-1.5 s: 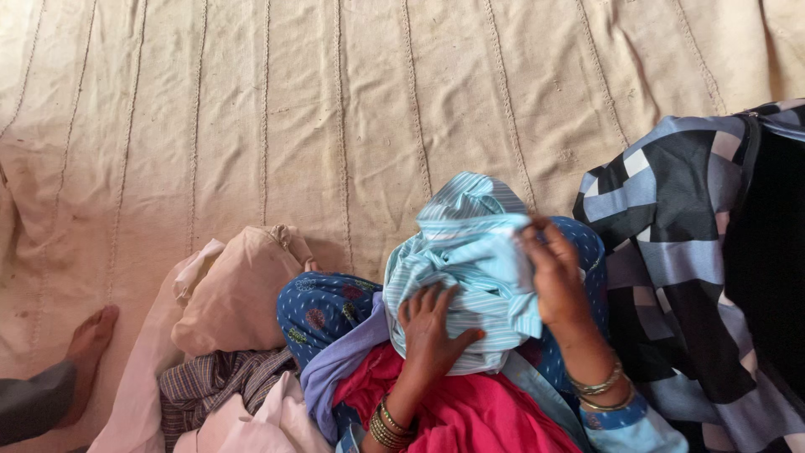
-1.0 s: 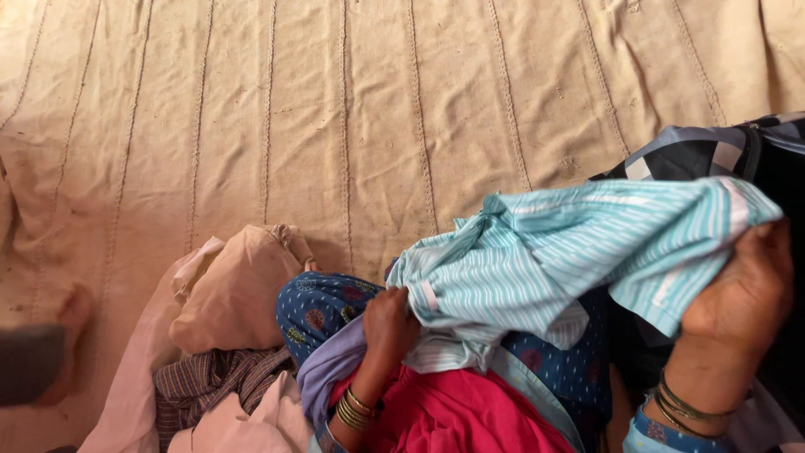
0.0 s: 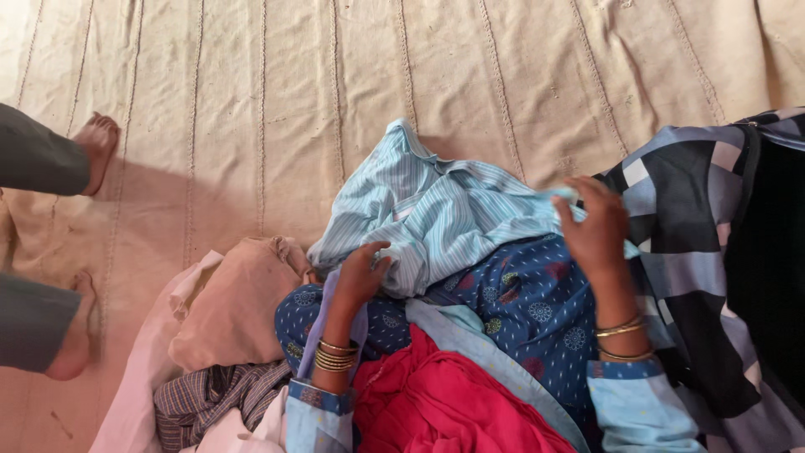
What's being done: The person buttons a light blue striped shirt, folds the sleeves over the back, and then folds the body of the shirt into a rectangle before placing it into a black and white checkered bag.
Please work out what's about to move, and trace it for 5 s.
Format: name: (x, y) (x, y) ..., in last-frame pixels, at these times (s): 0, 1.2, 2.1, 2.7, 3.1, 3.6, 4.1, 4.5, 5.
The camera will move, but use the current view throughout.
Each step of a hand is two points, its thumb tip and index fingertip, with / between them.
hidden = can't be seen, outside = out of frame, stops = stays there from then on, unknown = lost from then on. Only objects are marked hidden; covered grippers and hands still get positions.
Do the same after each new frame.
light blue striped shirt: (434, 216) (408, 210) (390, 220) (382, 179) (413, 222) (394, 154) (451, 167) stops
left hand: (388, 261)/(389, 246) (394, 207)/(386, 208) (356, 183)/(353, 182) (263, 129)/(264, 107) (322, 227)/(306, 156) (291, 111)/(258, 94) (422, 237)/(386, 203) (383, 256)/(380, 257) (372, 172)/(348, 169)
right hand: (556, 197)/(568, 182) (438, 185)/(437, 168) (401, 175)/(405, 169) (468, 136)/(460, 115) (531, 175)/(524, 160) (442, 55)/(443, 35) (456, 197)/(464, 171) (422, 268)/(417, 257) (503, 127)/(548, 99)

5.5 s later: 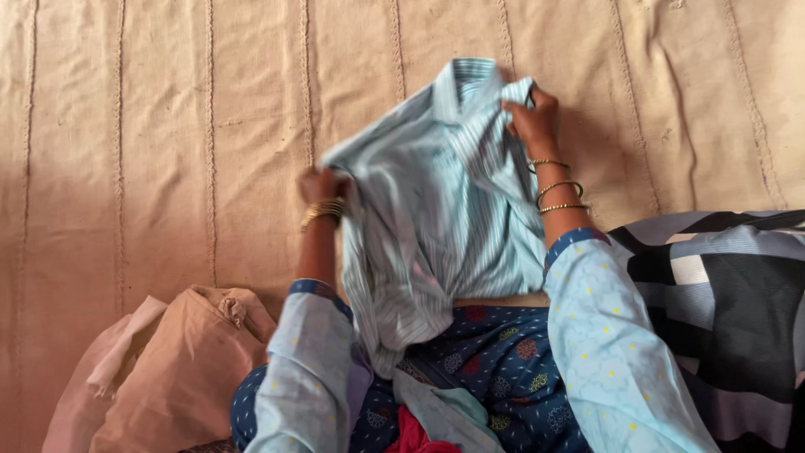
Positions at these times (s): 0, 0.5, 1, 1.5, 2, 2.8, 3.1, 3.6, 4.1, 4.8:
light blue striped shirt: (438, 208) (414, 195) (401, 220) (424, 238) (425, 217) (428, 216) (429, 216) (425, 210) (424, 212) (425, 223)
left hand: (327, 171)/(329, 175) (404, 277)/(373, 256) (391, 339)/(381, 328) (433, 310)/(433, 301) (405, 308)/(406, 299) (415, 296)/(414, 295) (433, 293)/(435, 285) (423, 281)/(426, 275) (421, 281)/(423, 277) (422, 289)/(424, 287)
right hand: (504, 103)/(510, 105) (519, 198)/(538, 161) (516, 285)/(518, 259) (481, 303)/(485, 286) (473, 314)/(475, 300) (465, 285)/(464, 286) (454, 282)/(457, 287) (438, 284)/(439, 277) (433, 286)/(434, 279) (434, 304)/(438, 292)

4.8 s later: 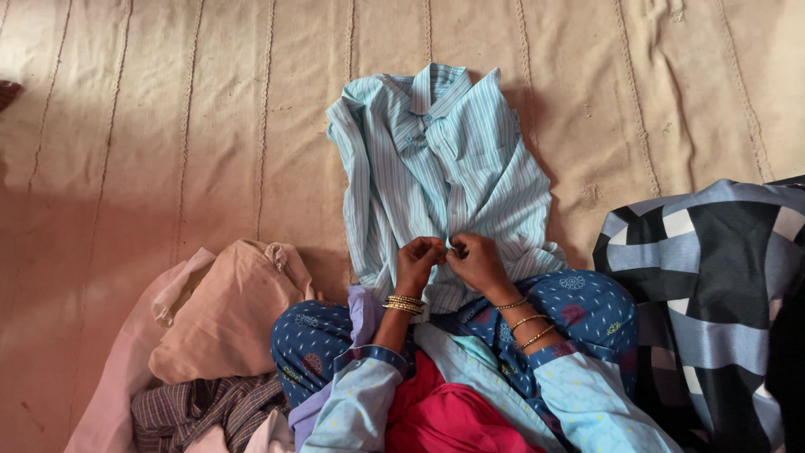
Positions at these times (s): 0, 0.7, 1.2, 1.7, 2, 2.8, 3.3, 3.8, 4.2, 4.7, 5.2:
left hand: (439, 245)/(440, 244) (445, 255)/(444, 252) (440, 246)/(440, 244) (438, 246)/(440, 243) (437, 249)/(437, 238) (438, 258)/(425, 250) (439, 289)/(428, 296) (439, 265)/(440, 263) (443, 254)/(441, 254) (443, 253)/(441, 254) (454, 257)/(451, 259)
right hand: (448, 252)/(452, 243) (447, 248)/(453, 242) (446, 248)/(451, 244) (449, 247)/(447, 245) (452, 247)/(447, 248) (478, 269)/(480, 264) (492, 234)/(498, 233) (450, 288)/(457, 286) (451, 256)/(452, 253) (452, 251)/(453, 250) (453, 246)/(454, 247)

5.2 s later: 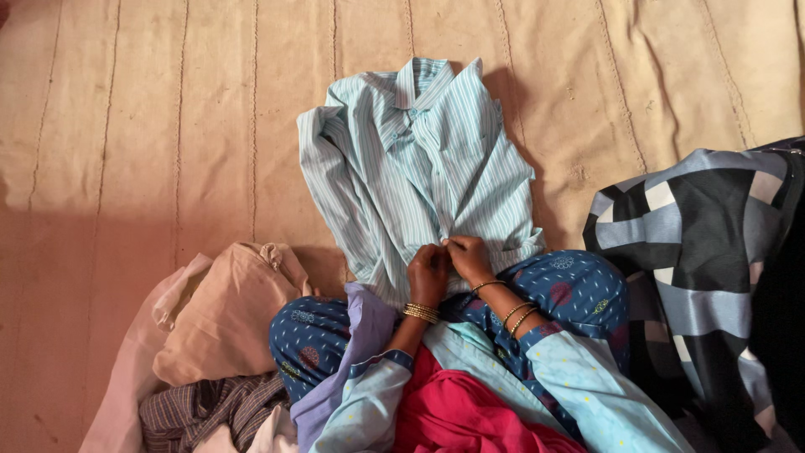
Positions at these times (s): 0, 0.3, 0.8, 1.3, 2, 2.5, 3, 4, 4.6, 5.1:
left hand: (445, 252)/(442, 254) (431, 245)/(418, 243) (396, 212)/(397, 212) (454, 272)/(437, 262) (424, 255)/(423, 251) (422, 242)/(422, 238) (426, 242)/(425, 236) (431, 239)/(434, 234) (430, 232)/(431, 227) (431, 240)/(432, 236)
right hand: (445, 242)/(447, 243) (447, 236)/(450, 236) (436, 151)/(440, 133) (445, 214)/(448, 190) (463, 234)/(462, 227) (446, 230)/(453, 215) (453, 248)/(461, 241) (445, 239)/(452, 235) (439, 237)/(443, 232) (440, 240)/(439, 236)

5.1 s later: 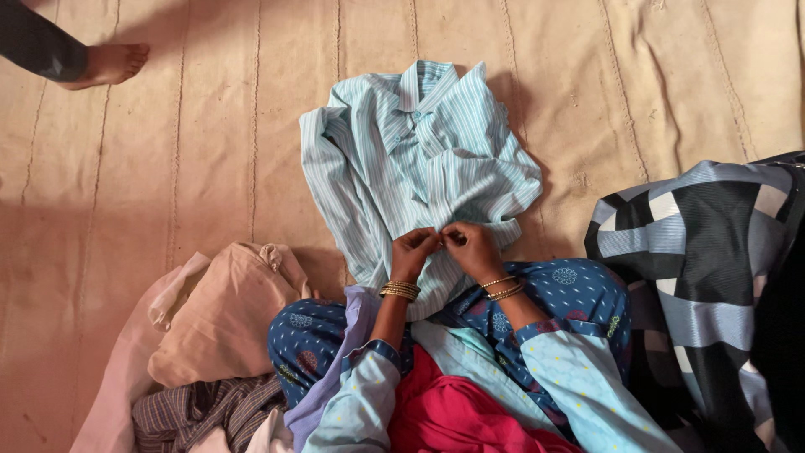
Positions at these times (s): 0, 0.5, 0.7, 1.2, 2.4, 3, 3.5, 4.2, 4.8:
light blue striped shirt: (421, 181) (421, 183) (419, 188) (428, 198) (409, 184) (411, 182) stops
left hand: (433, 237)/(434, 233) (425, 237)/(420, 230) (448, 274)/(426, 255) (433, 296)/(434, 289) (426, 234)/(420, 224) (413, 243)/(408, 250) (411, 240)/(400, 234) (422, 230)/(420, 230) (423, 234)/(423, 226)
right hand: (444, 237)/(443, 233) (457, 241)/(458, 231) (482, 264)/(475, 237) (489, 286)/(482, 285) (445, 230)/(451, 229) (443, 227)/(445, 228) (437, 230)/(441, 229) (431, 229)/(433, 224) (431, 233)/(431, 229)

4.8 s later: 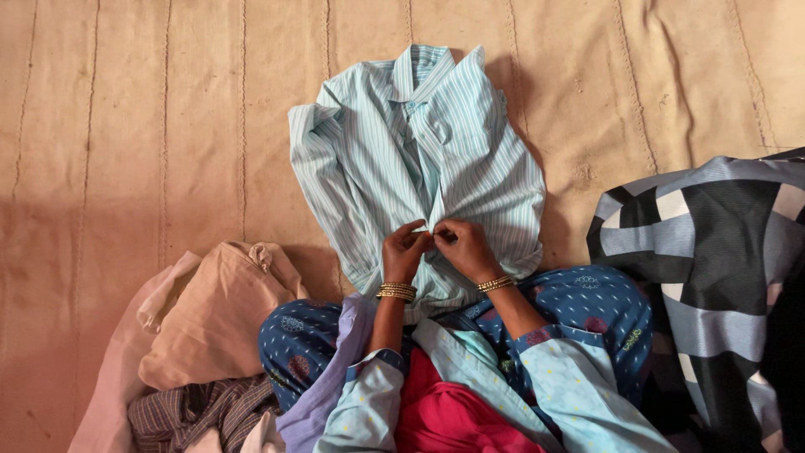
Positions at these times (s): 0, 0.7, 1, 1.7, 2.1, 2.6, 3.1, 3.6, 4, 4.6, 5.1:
left hand: (427, 234)/(426, 226) (423, 240)/(421, 228) (442, 253)/(439, 249) (423, 233)/(417, 222) (424, 233)/(410, 233) (395, 235)/(389, 239) (409, 220)/(406, 221) (428, 213)/(429, 209) (429, 219)/(429, 217) (430, 227)/(425, 218) (436, 242)/(439, 235)
right hand: (435, 236)/(436, 231) (440, 225)/(439, 225) (438, 225)/(447, 203) (441, 231)/(444, 215) (448, 214)/(450, 215) (445, 216)/(448, 221) (442, 214)/(447, 213) (439, 213)/(442, 210) (436, 218)/(436, 216) (448, 217)/(447, 215) (435, 210)/(444, 196)

